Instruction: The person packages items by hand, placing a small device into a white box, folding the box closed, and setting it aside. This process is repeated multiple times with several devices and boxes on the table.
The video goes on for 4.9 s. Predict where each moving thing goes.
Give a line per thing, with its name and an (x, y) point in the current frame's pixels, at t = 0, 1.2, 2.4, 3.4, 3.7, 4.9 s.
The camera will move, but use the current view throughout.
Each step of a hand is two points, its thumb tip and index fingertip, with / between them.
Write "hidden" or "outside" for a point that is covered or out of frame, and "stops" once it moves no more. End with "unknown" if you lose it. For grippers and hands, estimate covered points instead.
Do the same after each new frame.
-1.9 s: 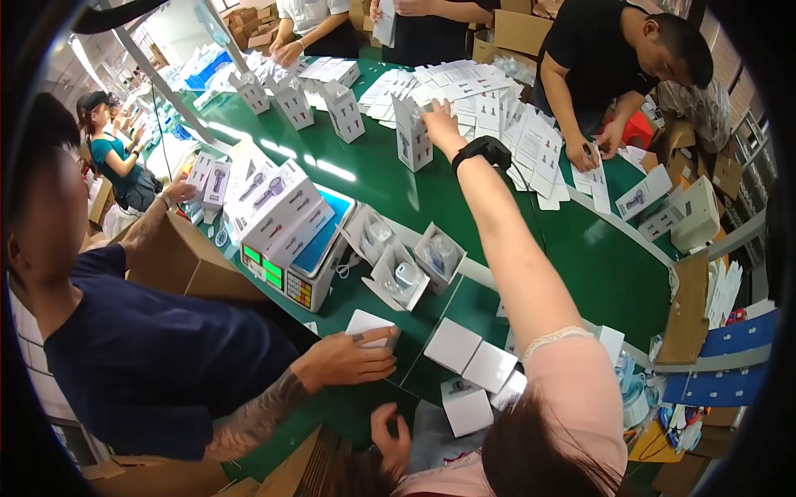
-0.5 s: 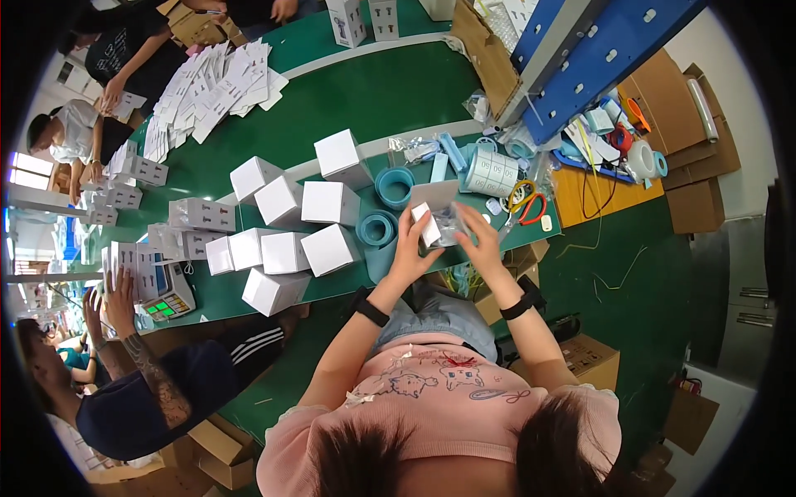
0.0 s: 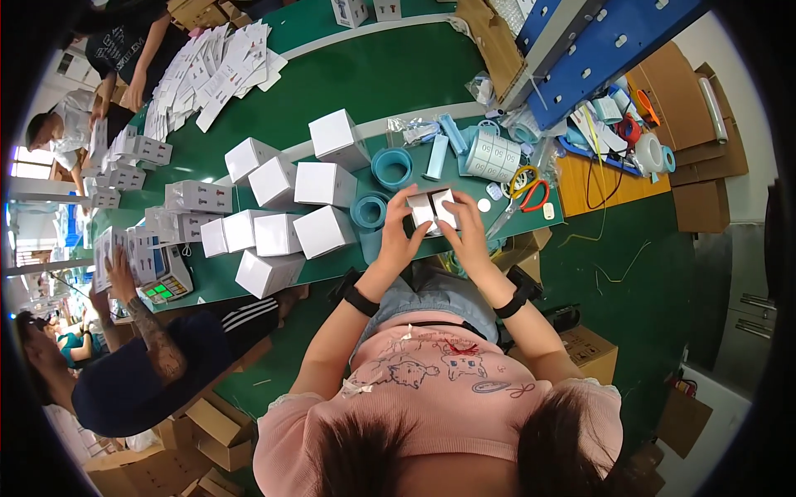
white printed product box: (432, 212) (436, 212) (211, 298) hidden hidden hidden
white printed product box: (152, 150) (152, 150) (152, 150) (317, 60) (452, 167) (429, 215)
left hand: (429, 226)/(423, 200) (436, 236)/(442, 217) (231, 301)/(199, 317) (306, 264)/(257, 242) (454, 211)/(393, 153) (420, 233)/(410, 214)
right hand: (439, 226)/(444, 198) (457, 230)/(447, 218) (187, 112)/(174, 112) (198, 34)/(206, 27) (411, 171)/(416, 162) (441, 233)/(442, 198)

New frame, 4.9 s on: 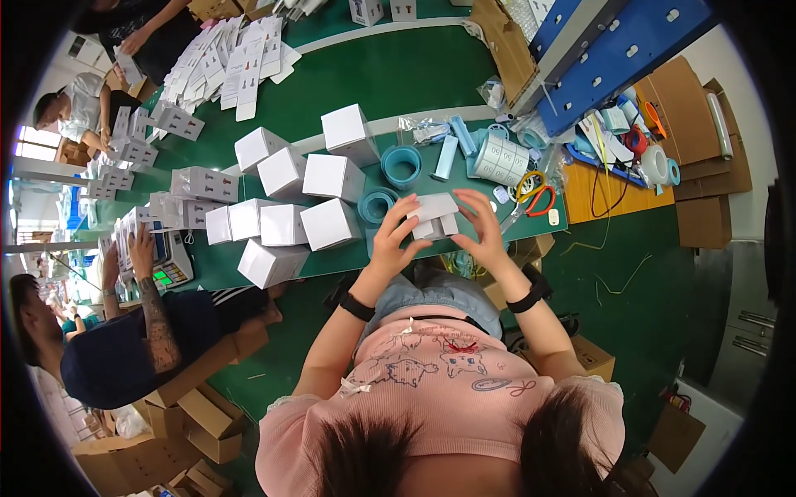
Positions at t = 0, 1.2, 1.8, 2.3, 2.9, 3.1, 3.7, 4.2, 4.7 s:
white printed product box: (435, 217) (434, 212) (429, 213) (432, 215) (432, 231) (432, 225) (438, 211) (438, 204) (444, 200)
left hand: (427, 236)/(418, 216) (426, 232)/(431, 208) (426, 239)/(430, 219) (426, 243)/(431, 222) (424, 254)/(429, 239) (428, 255)/(432, 237) (428, 229)/(434, 204) (427, 176)/(430, 179) (440, 197)/(440, 183)
right hand: (448, 237)/(451, 202) (452, 235)/(453, 210) (443, 236)/(439, 222) (445, 239)/(444, 227) (447, 252)/(445, 246) (444, 251)/(447, 228) (436, 235)/(453, 198) (436, 229)/(429, 210) (440, 229)/(437, 204)

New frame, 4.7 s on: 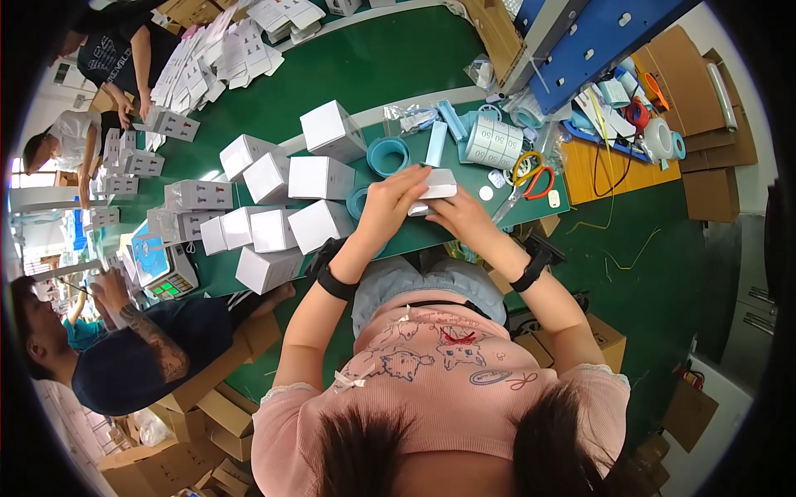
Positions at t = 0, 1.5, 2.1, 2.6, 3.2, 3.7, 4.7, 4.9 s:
white printed product box: (432, 193) (428, 199) (444, 190) (205, 329) (214, 270) stops
white printed product box: (174, 124) (174, 124) (174, 124) (174, 124) (170, 132) (159, 123) (436, 189) (429, 204)
left hand: (426, 190)/(426, 176) (424, 224)/(436, 198) (430, 213)/(444, 194) (233, 341)/(189, 340) (232, 270)/(208, 276) (255, 285)/(211, 268) (436, 222)/(424, 186) (426, 221)/(420, 198)
right hand: (432, 221)/(426, 197) (448, 224)/(442, 212) (447, 214)/(445, 182) (257, 290)/(199, 254) (175, 120)/(168, 121) (136, 90)/(145, 71) (461, 205)/(458, 187) (442, 219)/(436, 206)

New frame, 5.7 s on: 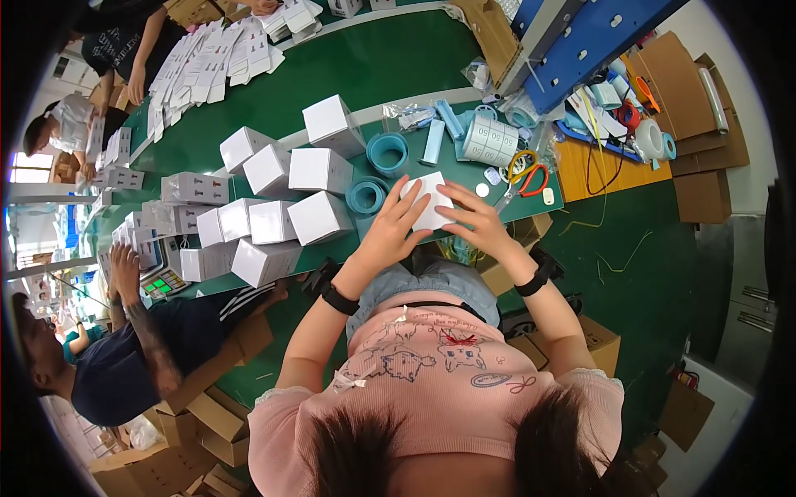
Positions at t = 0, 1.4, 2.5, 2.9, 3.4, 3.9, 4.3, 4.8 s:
white printed product box: (428, 203) (429, 218) (212, 267) stops
white printed product box: (122, 178) (122, 178) (122, 178) (132, 158) (175, 149) (449, 165) (430, 186) (431, 182)
left hand: (427, 234)/(432, 200) (425, 248)/(417, 221) (233, 305)/(207, 323) (230, 310)/(206, 320) (318, 240)/(242, 211) (445, 205)/(407, 149) (433, 214)/(429, 178) (428, 203)/(426, 171)
right hand: (447, 224)/(437, 207) (435, 238)/(430, 188) (142, 149)/(125, 148) (135, 135)/(133, 134) (225, 100)/(231, 83) (509, 163)/(508, 141) (453, 201)/(452, 179) (442, 208)/(443, 185)

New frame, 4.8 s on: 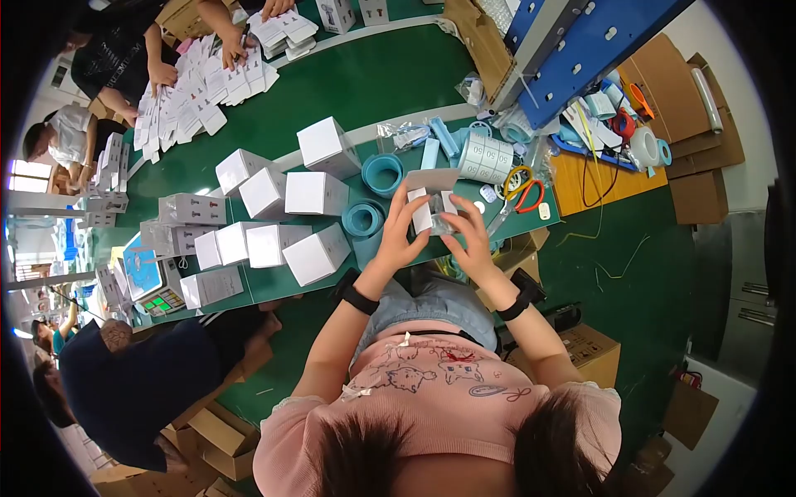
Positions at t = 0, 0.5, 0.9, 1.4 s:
left hand: (428, 228)/(427, 197) (431, 230)/(424, 201) (428, 230)/(424, 210) (429, 237)/(437, 212)
right hand: (443, 234)/(443, 210) (438, 234)/(441, 214) (440, 230)/(443, 208) (446, 251)/(443, 214)

